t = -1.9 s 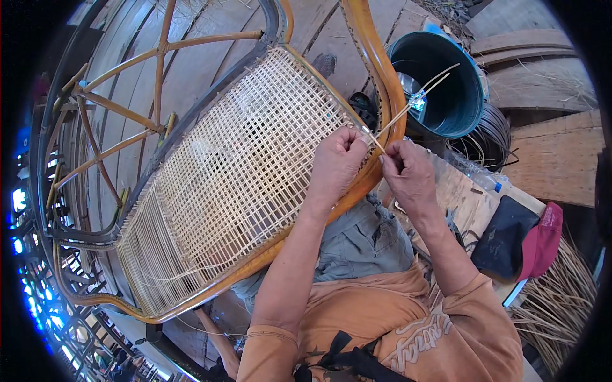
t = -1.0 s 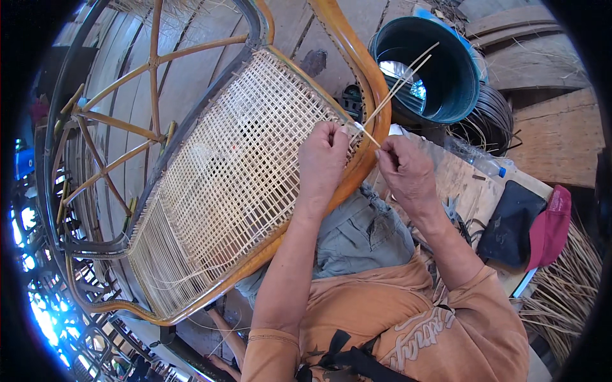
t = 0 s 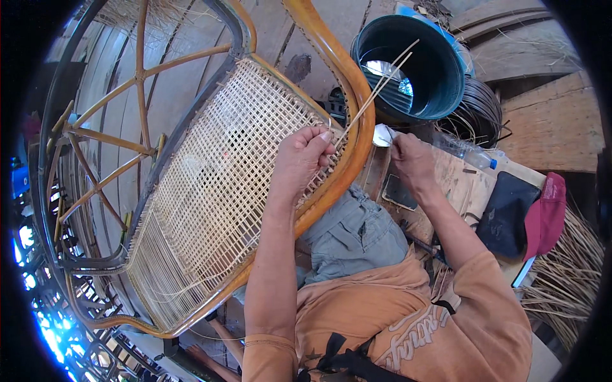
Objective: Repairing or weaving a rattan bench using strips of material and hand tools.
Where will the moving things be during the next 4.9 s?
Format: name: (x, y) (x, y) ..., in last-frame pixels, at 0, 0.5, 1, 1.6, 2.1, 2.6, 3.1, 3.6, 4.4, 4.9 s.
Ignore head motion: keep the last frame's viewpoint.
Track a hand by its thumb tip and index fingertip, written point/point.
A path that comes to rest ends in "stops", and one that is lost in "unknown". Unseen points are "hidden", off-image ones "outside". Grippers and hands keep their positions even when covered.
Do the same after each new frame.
thin glue applicator stick: (391, 135) (391, 140) (405, 139) (364, 129) (362, 128) (356, 133) (359, 129) (360, 127) (388, 137) hidden
thin rattan strand: (252, 243) (251, 247) (242, 255) (243, 254) (241, 252) (242, 253) (241, 250) (242, 252) (255, 243) (256, 241)
left hand: (328, 134)/(333, 137) (328, 134)/(333, 138) (334, 136)/(340, 140) (335, 137)/(341, 143) (335, 137)/(340, 143) (336, 138)/(338, 144) (336, 138)/(338, 144) (335, 138)/(339, 145) (321, 145)/(322, 148) (317, 141)/(318, 147)
right hand: (396, 146)/(398, 146) (400, 143)/(400, 142) (420, 144)/(415, 144) (380, 134)/(376, 133) (377, 136)/(375, 129) (373, 143)/(373, 136) (375, 137)/(374, 130) (375, 131)/(373, 127) (396, 149)/(396, 139) (350, 142)/(340, 123)

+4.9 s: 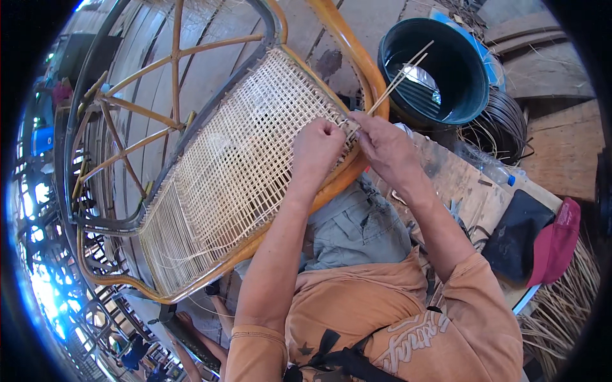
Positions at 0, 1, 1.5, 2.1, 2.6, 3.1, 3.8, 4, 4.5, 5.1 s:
thin rattan strand: (263, 217) (261, 220) (260, 215) (285, 209) (263, 221) (260, 222) (266, 218) (266, 217) (266, 216) (261, 221)
left hand: (334, 131)/(335, 137) (338, 120)/(337, 124) (326, 136)/(324, 129) (211, 245)/(206, 239) (206, 248)/(207, 243) (205, 251)/(203, 250) (205, 250)/(204, 253) (210, 249)/(207, 256) (212, 249)/(206, 257) (206, 251)/(202, 259)
right hand: (363, 135)/(356, 115) (363, 128)/(350, 113) (362, 123)/(359, 118) (359, 116)/(359, 114) (360, 115)/(352, 108) (361, 112)/(358, 108) (359, 113)/(352, 108) (361, 112)/(353, 106) (361, 120)/(357, 109) (356, 117)/(355, 111)

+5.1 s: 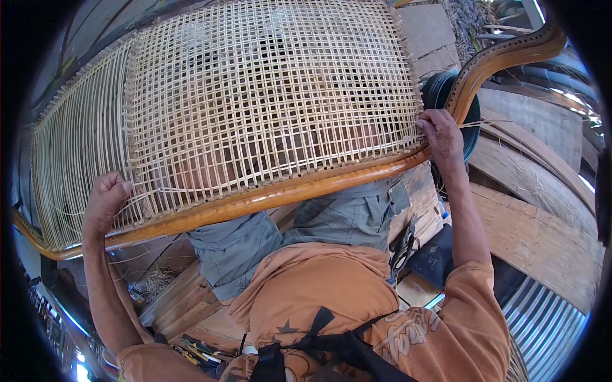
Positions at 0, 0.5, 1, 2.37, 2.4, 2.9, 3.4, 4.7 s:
thin rattan strand: (273, 168) (285, 165) (284, 167) hidden hidden hidden hidden hidden
left hand: (127, 184)/(117, 197) (119, 187)/(110, 199) (115, 187)/(107, 200) (342, 159)/(345, 140) (341, 159)/(343, 140) (334, 161)/(339, 145) (342, 152)/(343, 136) (364, 144)/(361, 129)
right hand: (421, 122)/(424, 118) (429, 122)/(429, 117) (421, 121)/(427, 118) (402, 251)/(399, 251) (393, 253)/(390, 254) (358, 267)/(358, 265) (349, 271)/(356, 265) (371, 242)/(375, 237)

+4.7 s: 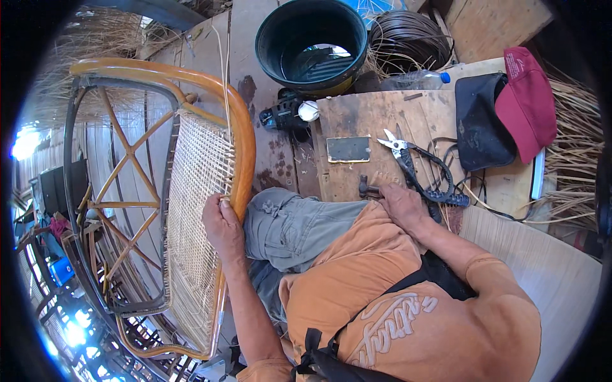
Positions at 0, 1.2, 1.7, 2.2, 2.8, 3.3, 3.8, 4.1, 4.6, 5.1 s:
smartphone: (348, 149) (348, 149) (345, 151) (361, 117) (434, 115) (430, 122) stops
black-handled knife: (406, 169) (406, 169) (406, 169) (406, 169) (406, 169) (403, 159) (365, 112) (236, 165) (229, 172) (230, 172)
left hand: (223, 203)/(220, 196) (225, 201)/(222, 195) (226, 197)/(221, 192) (229, 200)/(225, 197) (279, 262)/(276, 255) outside (226, 213)/(222, 208) (252, 176)/(248, 176) (258, 164)/(252, 163) (254, 166)/(250, 165)
right hand: (384, 198)/(384, 191) (405, 194)/(410, 189) (358, 160)/(351, 142) (367, 114)/(361, 105) (423, 128)/(423, 123) (411, 152)/(417, 144) (390, 118)/(388, 102) (285, 156)/(269, 142) (273, 162)/(264, 148) (267, 164)/(264, 153)

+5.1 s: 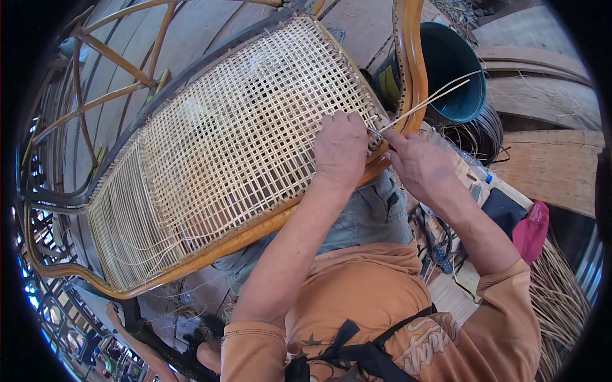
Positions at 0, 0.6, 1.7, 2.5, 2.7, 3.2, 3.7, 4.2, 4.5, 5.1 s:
black-handled knife: (384, 138) (389, 135) (404, 126) (392, 121) (387, 113) (372, 144) (369, 149) (376, 142) (378, 139) (400, 127)
left hand: (353, 133)/(352, 129) (356, 128)/(352, 128) (384, 157)/(372, 125) (385, 155)/(374, 123) (386, 154)/(372, 121) (366, 193)/(349, 163) (339, 143)/(333, 137) (344, 140)/(340, 137) (350, 138)/(347, 133) (352, 148)/(348, 143)
right hand: (393, 153)/(389, 137) (400, 152)/(397, 138) (420, 142)/(408, 121) (417, 138)/(404, 125) (411, 114)/(395, 111) (393, 162)/(387, 141) (388, 163)/(382, 148) (393, 159)/(389, 143) (392, 157)/(389, 140) (411, 148)/(409, 134)

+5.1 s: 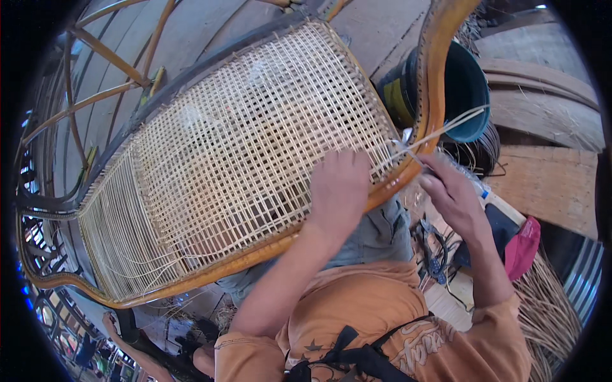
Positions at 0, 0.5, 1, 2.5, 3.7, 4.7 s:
black-handled knife: (419, 161) (407, 218) (297, 215) (312, 168) (326, 154) (353, 139)
hammer with wrapped grip: hidden hidden (430, 250) (428, 178) (441, 172) (467, 174)
left hand: (363, 171)/(359, 166) (391, 258)/(416, 242) (286, 220)/(276, 199) (335, 150)/(323, 151) (350, 137)/(340, 142) (371, 121)/(360, 128)
right hand: (424, 178)/(421, 162) (421, 215)/(395, 219) (417, 238)/(418, 234) (421, 196)/(418, 181) (436, 195)/(433, 176) (450, 192)/(450, 183)

